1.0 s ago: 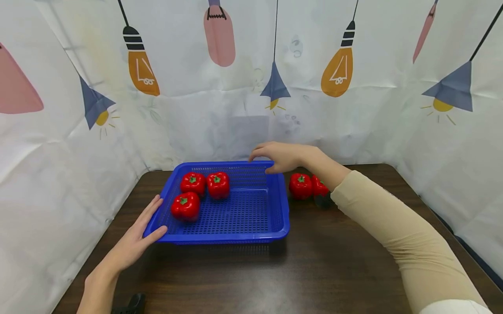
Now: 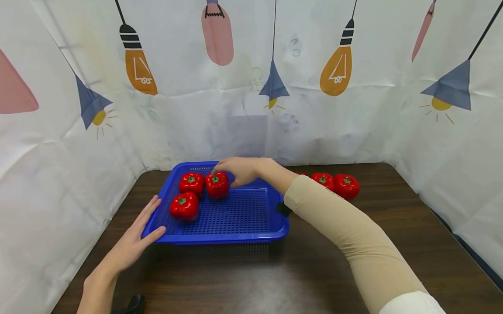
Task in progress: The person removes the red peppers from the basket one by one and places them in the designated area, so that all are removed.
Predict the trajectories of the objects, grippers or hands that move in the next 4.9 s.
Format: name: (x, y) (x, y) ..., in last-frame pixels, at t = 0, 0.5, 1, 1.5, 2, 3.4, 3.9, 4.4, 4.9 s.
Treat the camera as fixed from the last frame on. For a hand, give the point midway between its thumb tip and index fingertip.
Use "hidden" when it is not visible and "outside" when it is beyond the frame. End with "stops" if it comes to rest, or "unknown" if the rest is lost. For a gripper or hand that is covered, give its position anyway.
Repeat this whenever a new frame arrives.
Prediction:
red bell pepper: (217, 185) (217, 186) (216, 186) (218, 187) (222, 190) (240, 185) (256, 178) (274, 173) (293, 172)
right hand: (213, 183) (208, 188) (205, 191) (205, 192) (209, 194) (227, 189) (245, 182) (264, 178) (285, 178)

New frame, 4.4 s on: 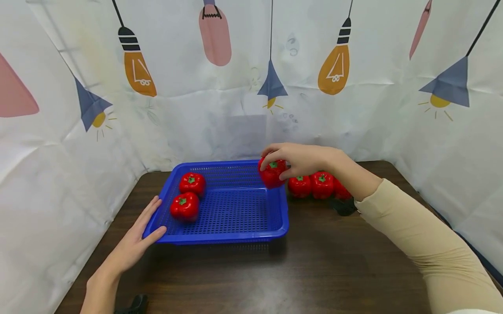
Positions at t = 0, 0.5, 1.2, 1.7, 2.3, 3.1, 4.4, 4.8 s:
red bell pepper: (273, 172) (292, 171) (308, 182) (308, 193) (308, 198) (307, 203) stops
right hand: (263, 177) (284, 177) (301, 186) (302, 197) (301, 203) (300, 209) (297, 208) (293, 198)

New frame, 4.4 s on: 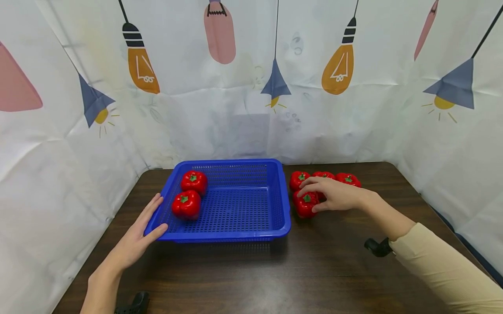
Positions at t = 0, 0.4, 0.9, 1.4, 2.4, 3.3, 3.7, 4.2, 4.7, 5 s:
red bell pepper: (186, 205) (186, 205) (186, 205) (186, 205) (186, 205) (187, 207) (187, 206) (189, 206) (193, 206) (198, 206)
right hand: (300, 207) (295, 198) (273, 189) (244, 189) (200, 205) (178, 210) (178, 212) (178, 213) (180, 212) (186, 212)

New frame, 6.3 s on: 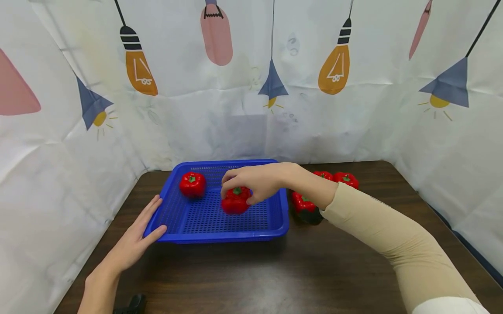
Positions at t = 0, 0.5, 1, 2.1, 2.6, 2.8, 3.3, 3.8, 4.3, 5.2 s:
red bell pepper: (236, 199) (260, 189) (285, 181) (333, 189) (333, 198) (332, 200) stops
right hand: (227, 204) (255, 194) (283, 185) (332, 191) (331, 202) (331, 204) (330, 207) (328, 207) (323, 194) (282, 175)

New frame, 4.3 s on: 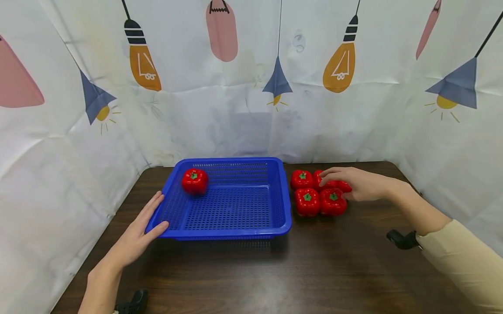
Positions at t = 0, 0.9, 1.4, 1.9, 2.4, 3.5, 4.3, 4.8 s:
right hand: (326, 194) (285, 174) (253, 168) (221, 170) (200, 182) (184, 185) (187, 185) (190, 184)

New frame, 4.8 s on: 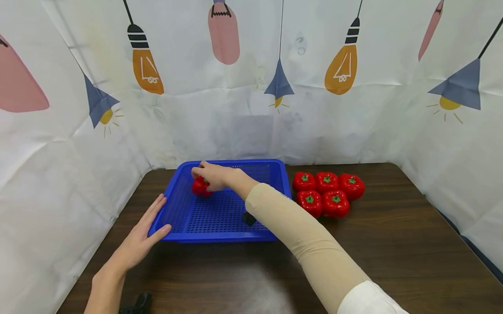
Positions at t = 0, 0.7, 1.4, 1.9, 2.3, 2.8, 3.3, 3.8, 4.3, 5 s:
red bell pepper: (204, 186) (219, 190) (236, 197) (246, 200) (252, 195) (268, 190) (292, 185) (317, 179) (339, 179) (363, 188)
right hand: (192, 186) (205, 189) (224, 198) (233, 201) (240, 196) (261, 192) (286, 188) (314, 183) (337, 183) (361, 191)

